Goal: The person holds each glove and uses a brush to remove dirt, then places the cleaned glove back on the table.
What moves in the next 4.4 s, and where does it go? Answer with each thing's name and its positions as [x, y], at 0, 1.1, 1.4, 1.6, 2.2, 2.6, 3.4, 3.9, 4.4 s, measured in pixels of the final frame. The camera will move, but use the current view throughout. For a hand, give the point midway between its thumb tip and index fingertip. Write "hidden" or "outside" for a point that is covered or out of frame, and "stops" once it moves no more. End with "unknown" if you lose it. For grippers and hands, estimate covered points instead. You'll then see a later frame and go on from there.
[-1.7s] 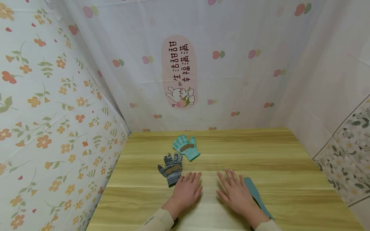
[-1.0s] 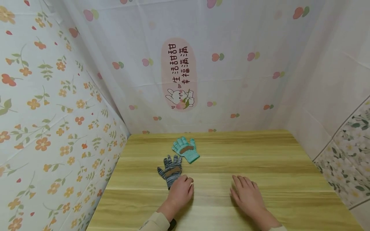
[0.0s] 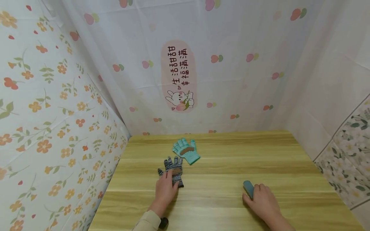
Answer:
dark gray striped glove: [174, 171] [173, 173] [172, 173] [173, 173] [174, 172] [176, 173] [180, 174] [188, 171] [196, 170]
blue-gray handled brush: [250, 190] [252, 191] [251, 190] [250, 189] [249, 189] [244, 188] [235, 181] [227, 177] [216, 171]
left hand: [178, 177] [168, 181] [169, 180] [169, 181] [170, 176] [172, 175] [174, 170] [180, 170] [187, 171]
right hand: [252, 195] [257, 200] [256, 200] [256, 200] [254, 194] [250, 194] [239, 184] [232, 183] [221, 178]

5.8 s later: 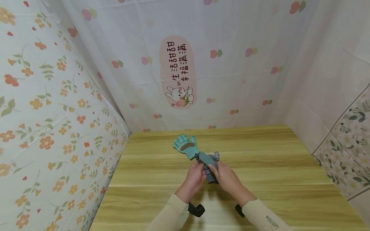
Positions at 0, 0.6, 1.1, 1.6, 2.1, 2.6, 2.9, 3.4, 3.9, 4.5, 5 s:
left hand: [207, 163] [205, 164] [202, 163] [199, 164] [196, 164] [196, 163] [198, 162] [202, 162] [202, 161] [201, 162] [199, 162]

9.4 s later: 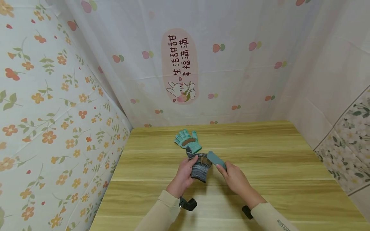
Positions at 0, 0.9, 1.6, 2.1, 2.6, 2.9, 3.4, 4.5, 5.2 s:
blue-gray handled brush: [217, 160] [207, 158] [207, 161] [209, 161] [211, 162] [213, 162] [217, 162] [205, 162] [207, 163]
left hand: [200, 157] [206, 161] [203, 160] [201, 159] [198, 159] [197, 158] [194, 156] [200, 161] [197, 159]
right hand: [223, 169] [211, 165] [211, 166] [212, 165] [216, 170] [217, 170] [222, 170] [209, 169] [213, 171]

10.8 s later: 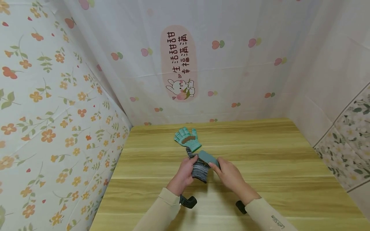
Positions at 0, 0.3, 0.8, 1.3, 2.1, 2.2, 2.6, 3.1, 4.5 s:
blue-gray handled brush: [210, 160] [213, 160] [215, 161] [216, 161] [221, 162] [221, 161] [212, 159] [210, 160] [219, 160]
right hand: [215, 167] [218, 168] [220, 169] [222, 169] [226, 168] [226, 168] [217, 166] [216, 168] [224, 166]

